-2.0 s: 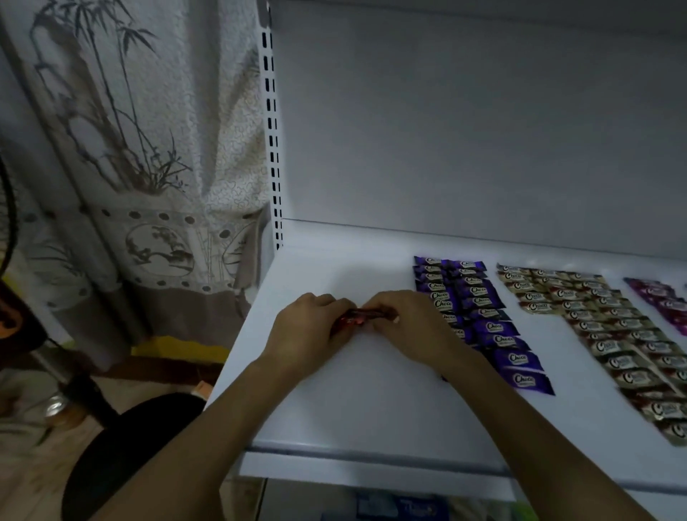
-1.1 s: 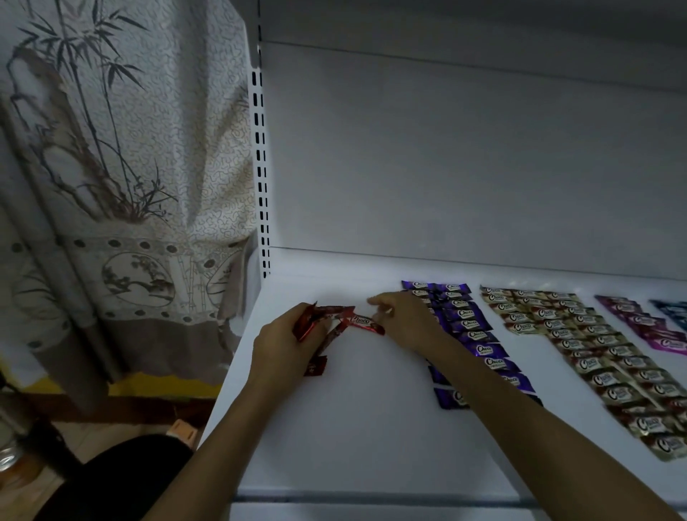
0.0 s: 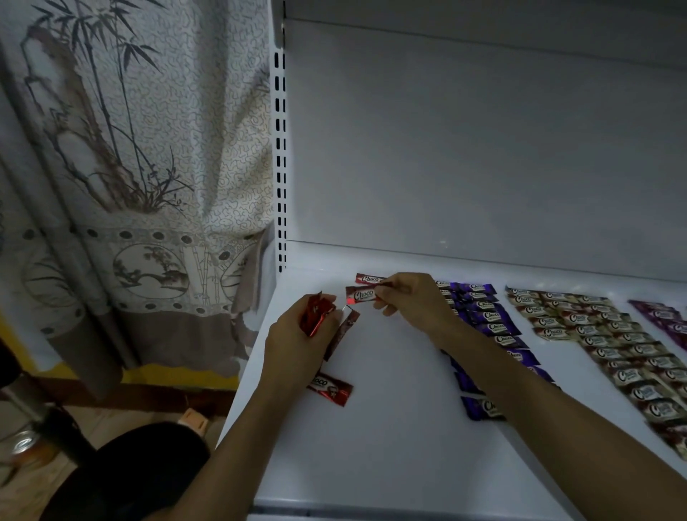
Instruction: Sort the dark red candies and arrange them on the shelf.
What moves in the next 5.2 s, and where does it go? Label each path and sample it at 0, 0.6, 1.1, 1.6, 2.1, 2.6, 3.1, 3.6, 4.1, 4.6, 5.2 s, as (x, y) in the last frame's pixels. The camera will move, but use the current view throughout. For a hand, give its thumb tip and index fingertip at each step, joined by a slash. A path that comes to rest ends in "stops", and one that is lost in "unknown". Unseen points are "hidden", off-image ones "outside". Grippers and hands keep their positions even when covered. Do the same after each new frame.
bunch of dark red candies: (321, 319) (317, 326) (291, 324) (315, 314) (305, 312) (311, 313) (312, 312) (312, 312) (314, 312) (308, 310) (299, 306)
dark red candy: (331, 388) (331, 388) (335, 375) (366, 293) (369, 303) stops
dark red candy: hidden hidden (316, 332) (337, 323) (371, 311) (361, 358) (382, 341) (384, 334) (372, 328) (357, 308) (369, 312)
left hand: (337, 307)/(336, 296) (330, 314)/(332, 308) (306, 306)/(306, 309) (326, 301)/(326, 304) (319, 298)/(319, 307) (326, 300)/(323, 314) (327, 301)/(323, 303) (327, 302)/(323, 303) (328, 302)/(323, 305) (322, 293)/(323, 304) (313, 293)/(320, 314)
right hand: (377, 290)/(374, 289) (390, 298)/(372, 286) (332, 381)/(334, 370) (376, 286)/(377, 281) (357, 309)/(362, 308) (364, 350)/(370, 335) (378, 325)/(373, 323) (381, 329)/(383, 321) (386, 330)/(374, 327) (360, 300)/(356, 302) (378, 310)/(376, 305)

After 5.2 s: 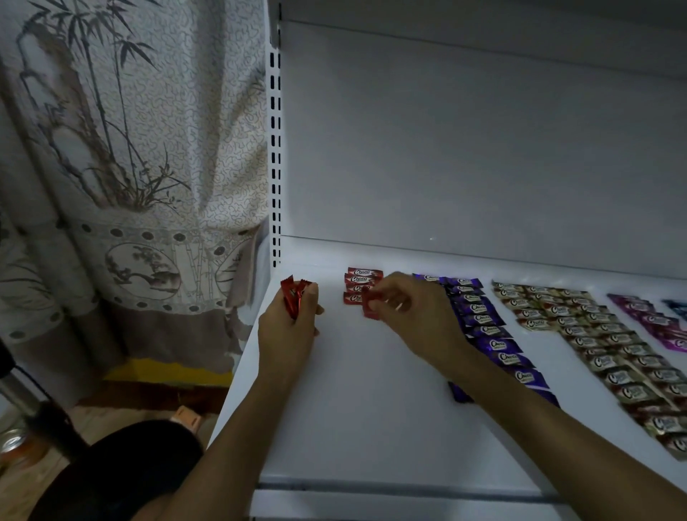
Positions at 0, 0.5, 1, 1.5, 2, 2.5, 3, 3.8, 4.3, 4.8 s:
bunch of dark red candies: (294, 297) (302, 300) (320, 305) (317, 300) (319, 305) (326, 313) (311, 304) (309, 327) (313, 343) (277, 320)
dark red candy: (371, 304) (359, 349) (361, 327) (363, 309) stops
dark red candy: hidden hidden (331, 312) (373, 309) (353, 344) (360, 334) (367, 323) stops
dark red candy: hidden hidden hidden hidden hidden (345, 304) (369, 344) stops
dark red candy: hidden hidden hidden hidden hidden hidden hidden hidden (361, 322) (362, 382)
left hand: (308, 284)/(314, 305) (317, 288)/(320, 303) (359, 321)/(336, 294) (328, 295)/(331, 297) (345, 308)/(332, 297) (360, 325)/(342, 305) (331, 293)/(329, 300) (295, 287)/(309, 292) (310, 325)/(294, 307) (287, 317)/(281, 294)
right hand: (370, 300)/(368, 295) (362, 351)/(360, 338) (335, 308)/(337, 311) (378, 286)/(369, 286) (348, 345)/(352, 333) (350, 300)/(353, 308) (411, 332)/(389, 333) (325, 331)/(329, 317) (368, 326)/(366, 315) (356, 389)/(356, 360)

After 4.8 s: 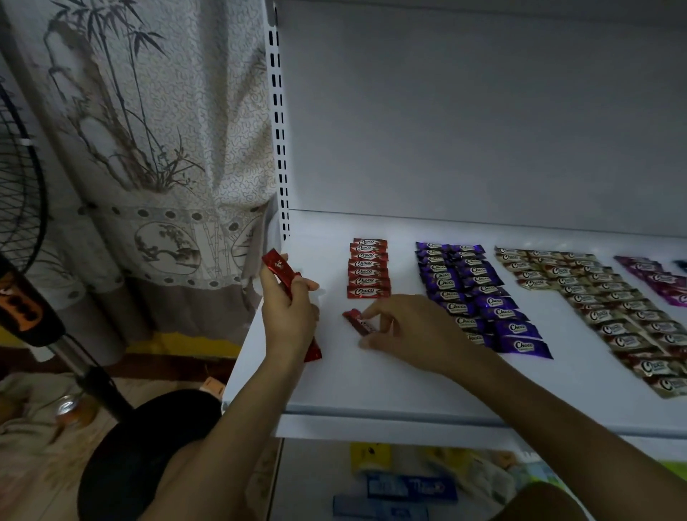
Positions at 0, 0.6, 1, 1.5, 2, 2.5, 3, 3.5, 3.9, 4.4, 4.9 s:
bunch of dark red candies: (286, 279) (320, 274) (324, 294) (319, 296) (317, 291) (315, 292) (326, 300) (309, 303) (312, 309) (324, 299) hidden
dark red candy: (359, 323) (368, 303) stops
dark red candy: (278, 266) (319, 261) (360, 259) (370, 330) (375, 298) (370, 323) stops
dark red candy: hidden hidden hidden hidden hidden hidden hidden (359, 349) (368, 359) (369, 328) (367, 331)
dark red candy: hidden hidden hidden hidden hidden hidden hidden hidden hidden (322, 287) (347, 320)
left hand: (294, 277)/(288, 257) (328, 276)/(330, 275) (340, 280)/(336, 262) (321, 272)/(323, 264) (316, 270)/(320, 264) (314, 269)/(319, 264) (306, 276)/(326, 283) (296, 284)/(310, 277) (297, 287)/(315, 282) (323, 287)/(326, 281) (310, 290)/(309, 277)
right hand: (357, 337)/(358, 314) (359, 303)/(360, 284) (358, 257)/(361, 263) (386, 326)/(382, 307) (386, 287)/(381, 265) (377, 325)/(381, 310) (337, 301)/(338, 299) (368, 345)/(363, 337) (335, 355)/(348, 351) (385, 328)/(383, 318) (369, 313)/(370, 307)

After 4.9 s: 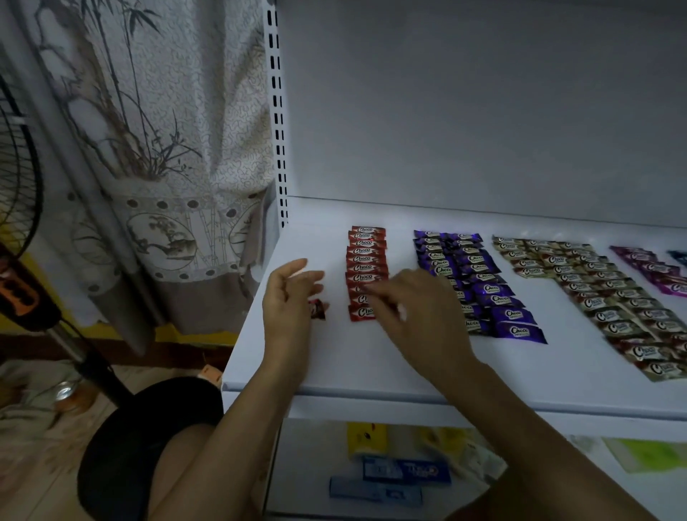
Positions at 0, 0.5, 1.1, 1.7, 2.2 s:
dark red candy: (345, 305) (369, 337) (391, 304) (358, 325) (358, 325)
dark red candy: (318, 309) (314, 298) (320, 304) (325, 304) (375, 337)
left hand: (308, 274)/(308, 261) (313, 295)/(310, 259) (305, 290)/(310, 263) (317, 300)/(321, 257) (337, 307)/(334, 274)
right hand: (367, 298)/(368, 291) (381, 340)/(386, 336) (391, 298)/(387, 293) (348, 289)/(345, 302) (373, 326)/(367, 320)

